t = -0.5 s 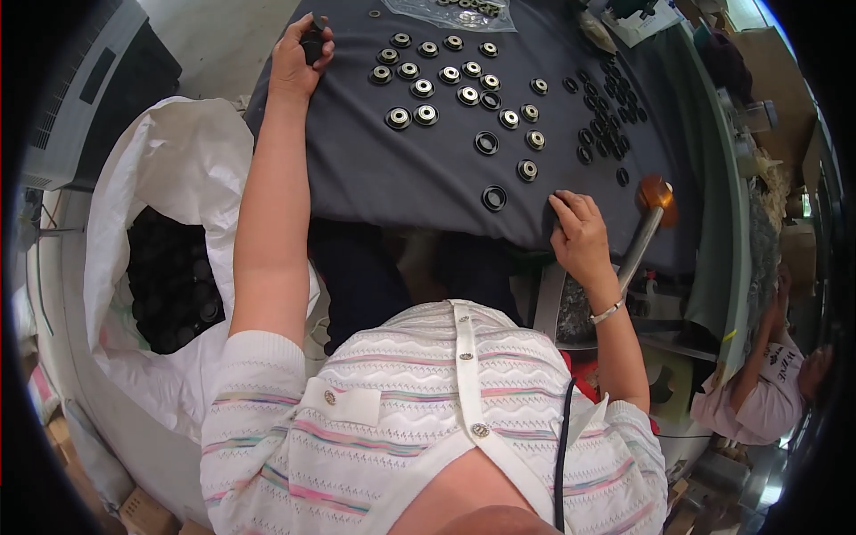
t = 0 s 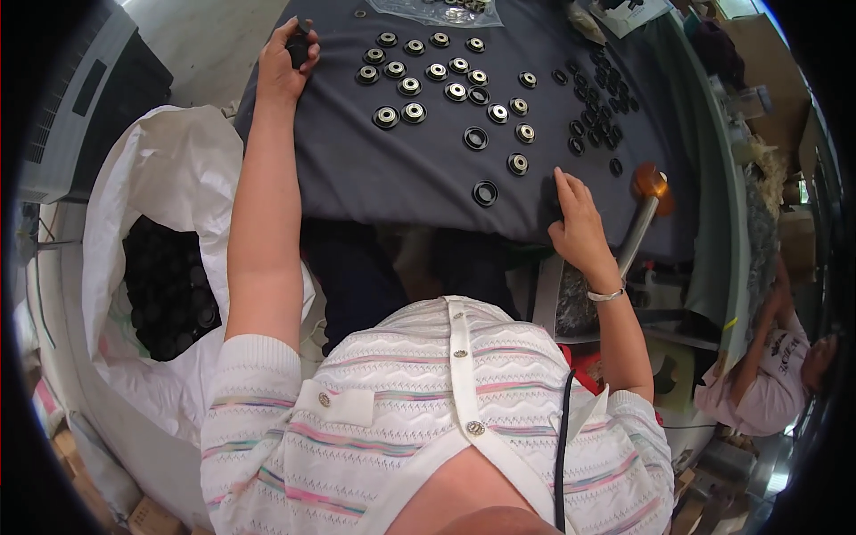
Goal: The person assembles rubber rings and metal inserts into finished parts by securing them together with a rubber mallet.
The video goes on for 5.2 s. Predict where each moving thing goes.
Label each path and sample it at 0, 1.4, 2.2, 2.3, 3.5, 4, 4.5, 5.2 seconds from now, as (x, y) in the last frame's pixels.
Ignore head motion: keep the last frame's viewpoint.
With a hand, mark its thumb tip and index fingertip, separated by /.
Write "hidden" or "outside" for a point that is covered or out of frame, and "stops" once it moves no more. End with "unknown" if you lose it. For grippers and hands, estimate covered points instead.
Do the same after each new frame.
stack of black rubber caps: (298, 45) (309, 46) (306, 47) (306, 49) (327, 48) stops
black rubber cap: (552, 191) (427, 152) (405, 124) (397, 122) (376, 119) stops
black rubber cap: hidden hidden hidden hidden (334, 22) (371, 63) (373, 72) (361, 81)
left hand: (291, 20)/(307, 23) (300, 20)/(314, 24) (301, 18)/(314, 22) (302, 19)/(314, 23) (326, 14)/(346, 22) (309, 24)/(323, 18) (310, 26)/(324, 16) (300, 18)/(331, 21)
right hand: (560, 215)/(559, 173) (422, 126)/(408, 101) (420, 145)/(406, 118) (411, 140)/(397, 112) (342, 37)/(344, 7) (383, 74)/(372, 55) (385, 80)/(372, 63) (369, 92)/(373, 78)

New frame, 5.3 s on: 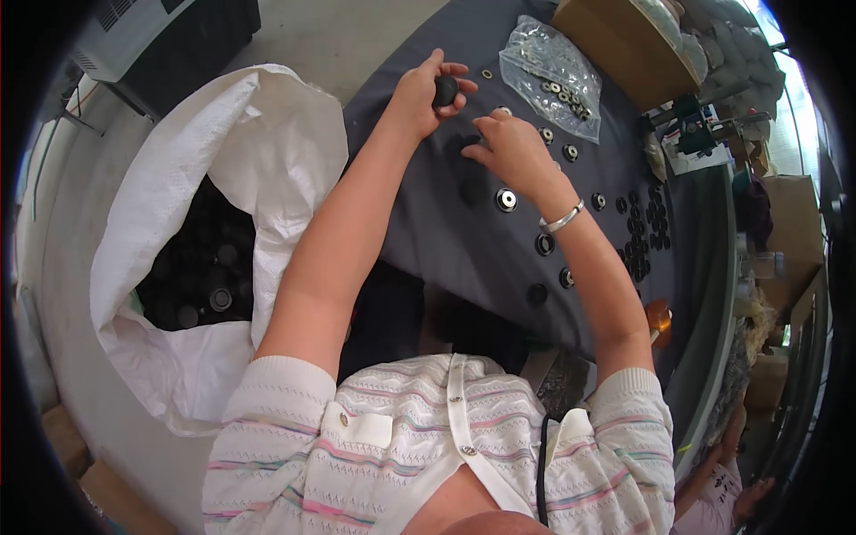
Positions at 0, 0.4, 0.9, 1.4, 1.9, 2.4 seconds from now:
black rubber cap: hidden (470, 85) (464, 91) (477, 88) (495, 122) (486, 110)
left hand: (435, 48)/(463, 67) (472, 46)/(485, 71) (431, 51)/(438, 61) (437, 51)/(446, 61) (440, 53)/(452, 66) (437, 50)/(453, 65)
right hand: (470, 151)/(480, 137) (471, 92)/(467, 78) (466, 78)/(467, 79) (477, 96)/(474, 79) (497, 131)/(490, 112) (482, 117)/(489, 108)

